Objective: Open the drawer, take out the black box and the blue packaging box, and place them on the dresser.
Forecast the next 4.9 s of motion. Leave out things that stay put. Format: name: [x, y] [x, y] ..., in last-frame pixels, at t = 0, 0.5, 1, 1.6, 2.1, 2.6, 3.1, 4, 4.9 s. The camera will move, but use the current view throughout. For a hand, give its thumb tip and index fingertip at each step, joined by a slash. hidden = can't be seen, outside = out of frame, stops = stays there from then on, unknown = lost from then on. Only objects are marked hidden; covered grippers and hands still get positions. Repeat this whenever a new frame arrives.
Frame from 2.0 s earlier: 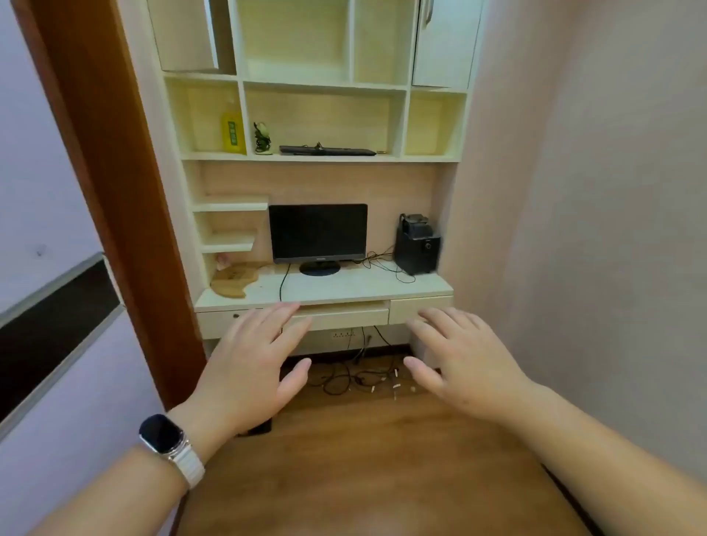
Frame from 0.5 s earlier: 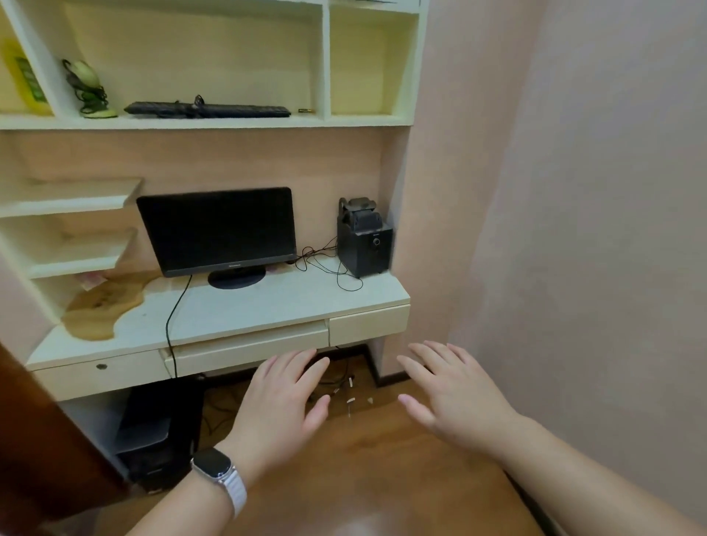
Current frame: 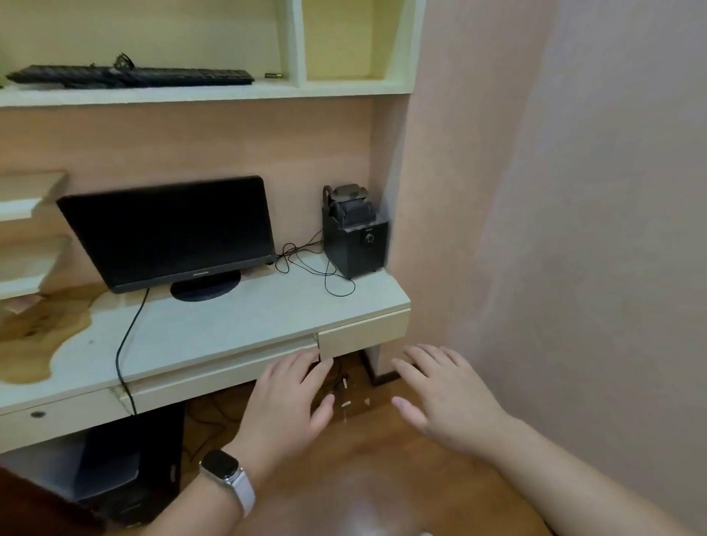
white desk drawer: [363, 334] [363, 334] [363, 334] [363, 334] [368, 332] [368, 334] [373, 343] [376, 344] [376, 364]
black screwdriver box: hidden hidden hidden hidden hidden hidden [362, 322] [362, 322] [355, 343]
light blue packaging box: hidden hidden hidden hidden hidden hidden [381, 277] [381, 277] [373, 295]
left hand: [327, 400]/[325, 370] [378, 329]/[370, 314] [353, 324]/[345, 320] [332, 337]/[320, 341] [336, 329]/[320, 337] [336, 332]/[317, 340] [346, 352]/[334, 356] [364, 353]/[355, 350] [369, 359]/[345, 359]
right hand: [397, 400]/[399, 368] [426, 317]/[424, 307] [409, 303]/[405, 298] [405, 305]/[408, 301] [403, 314]/[410, 314] [405, 316]/[409, 315] [418, 337]/[424, 334] [404, 336]/[402, 329] [381, 346]/[376, 339]

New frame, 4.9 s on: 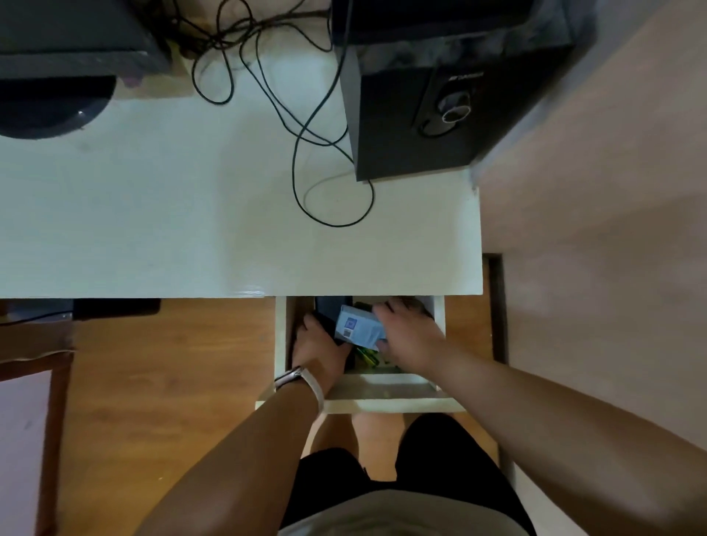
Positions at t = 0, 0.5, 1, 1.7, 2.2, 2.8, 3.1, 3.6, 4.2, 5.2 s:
black screwdriver box: [329, 323] [330, 334] [360, 397] outside outside hidden hidden hidden hidden hidden
light blue packaging box: [369, 330] [387, 349] [477, 406] outside outside hidden hidden hidden hidden hidden
left hand: [351, 343]/[313, 319] [341, 341]/[327, 331] [356, 399]/[352, 389] outside outside outside unknown
right hand: [378, 340]/[376, 315] [387, 347]/[396, 335] [424, 361]/[425, 347] [330, 495]/[315, 487] outside outside outside unknown

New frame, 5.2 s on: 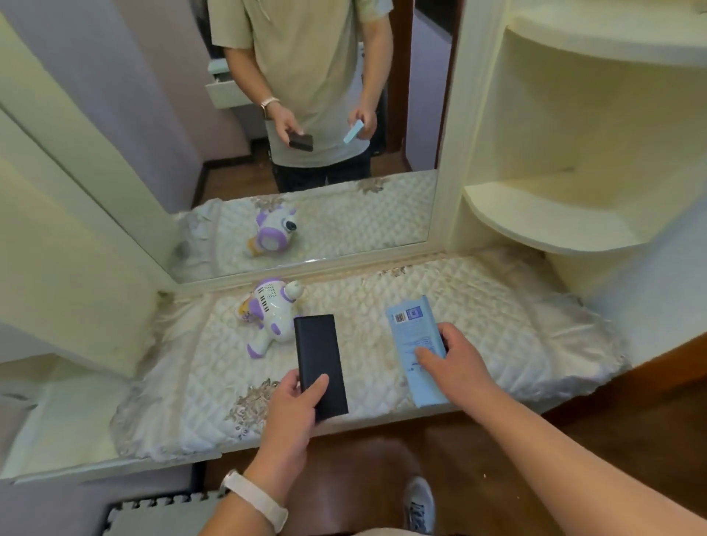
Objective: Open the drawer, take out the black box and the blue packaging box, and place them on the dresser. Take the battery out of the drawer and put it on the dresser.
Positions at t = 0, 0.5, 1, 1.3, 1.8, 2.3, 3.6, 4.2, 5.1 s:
black screwdriver box: [320, 366] [334, 314] [341, 304] [344, 310] [343, 308] [350, 295] hidden hidden hidden
light blue packaging box: [421, 350] [410, 307] [384, 297] [382, 299] [388, 300] [390, 285] hidden hidden hidden
left hand: [326, 376]/[324, 368] [335, 325]/[334, 318] [342, 314]/[342, 310] [345, 322]/[344, 319] [342, 326]/[332, 313] [348, 316]/[335, 300] outside unknown
right hand: [418, 348]/[423, 339] [409, 306]/[411, 299] [385, 297]/[385, 292] [382, 298]/[383, 293] [390, 298]/[397, 291] [389, 289]/[388, 279] outside unknown

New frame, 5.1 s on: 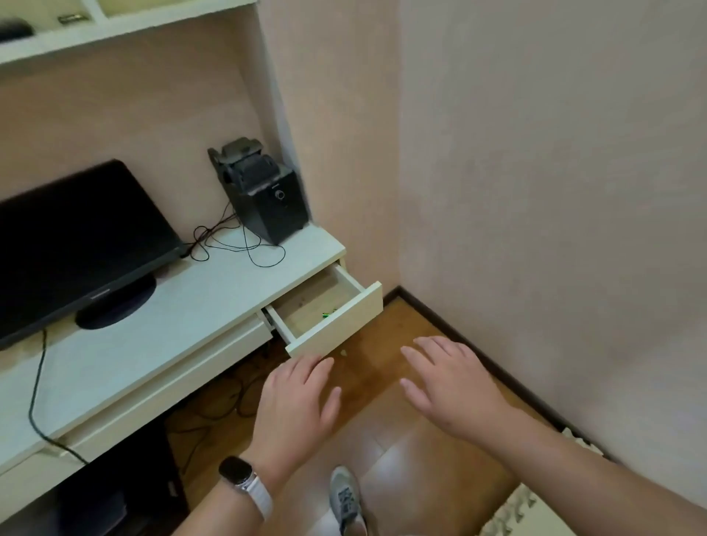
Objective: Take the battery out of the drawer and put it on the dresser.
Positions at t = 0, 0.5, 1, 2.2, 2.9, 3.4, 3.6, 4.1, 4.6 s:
bunch of green batteries: [327, 315] [327, 315] [327, 315] [335, 319] [328, 309] [336, 275] [341, 280] [346, 283] [361, 285]
left hand: [338, 390]/[331, 362] [286, 323]/[285, 308] [298, 297]/[300, 294] [335, 319]/[334, 319] [332, 309]/[331, 313] [339, 280]/[342, 279] [341, 287]/[348, 286] [345, 288]/[351, 290] [342, 302]/[338, 303]
right hand: [402, 379]/[405, 353] [334, 320]/[345, 311] [336, 298]/[340, 289] [351, 305]/[354, 301] [349, 304]/[351, 301] [335, 278]/[336, 274] [338, 280]/[338, 276] [341, 285]/[343, 283] [358, 283]/[360, 283]

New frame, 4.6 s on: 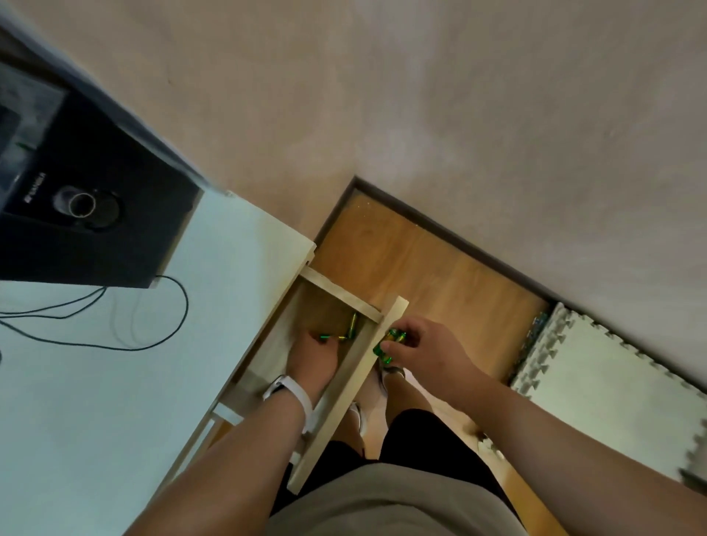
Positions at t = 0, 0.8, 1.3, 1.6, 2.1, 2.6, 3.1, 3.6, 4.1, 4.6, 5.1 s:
bunch of green batteries: [389, 346] [413, 333] [416, 335] [396, 367] [445, 496] outside outside outside outside outside outside
bunch of green batteries: [341, 332] [356, 319] [345, 335] [337, 360] [369, 435] outside outside outside outside outside outside
left hand: [337, 336]/[328, 332] [357, 320]/[357, 325] [355, 334]/[347, 330] [344, 354]/[351, 365] [377, 429]/[386, 436] outside outside outside outside outside outside
right hand: [381, 342]/[381, 337] [403, 331]/[409, 328] [408, 332]/[412, 328] [384, 362]/[388, 356] [433, 486]/[441, 491] outside outside outside outside outside outside

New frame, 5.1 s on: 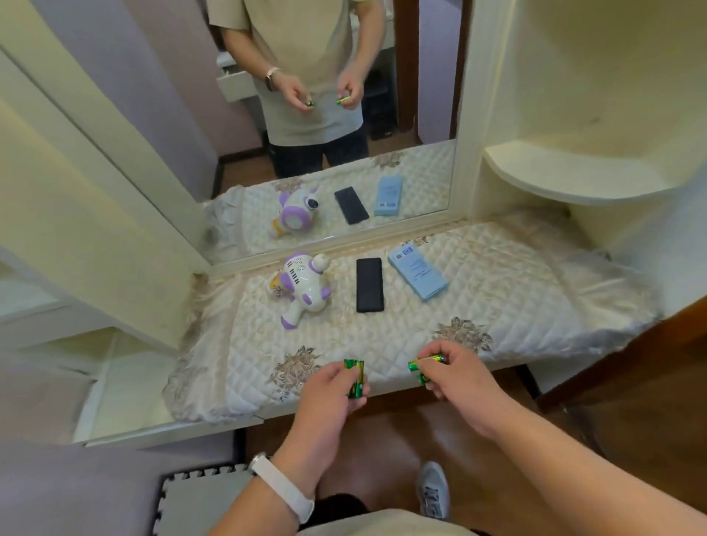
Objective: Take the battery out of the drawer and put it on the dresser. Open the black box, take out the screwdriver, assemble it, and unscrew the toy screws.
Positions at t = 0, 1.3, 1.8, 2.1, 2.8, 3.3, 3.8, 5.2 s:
black screwdriver box: [370, 284] [370, 284] [370, 284] [370, 284] [371, 277] [391, 250] [407, 237] [399, 232]
bunch of green batteries: [426, 367] [422, 319] [426, 315] stops
bunch of green batteries: [355, 377] [392, 318] stops
left hand: [356, 370]/[365, 372] [399, 314]/[398, 315] [379, 305]/[370, 300] [366, 282]/[347, 284] [362, 259]/[365, 276] [375, 226]/[381, 249] [397, 221]/[401, 222] [363, 210]/[369, 208]
right hand: [422, 365]/[420, 365] [419, 316]/[416, 313] [424, 304]/[418, 301] [390, 289]/[389, 286] [371, 257]/[377, 268] [388, 225]/[386, 235] [407, 220]/[400, 213] [435, 239]/[445, 239]

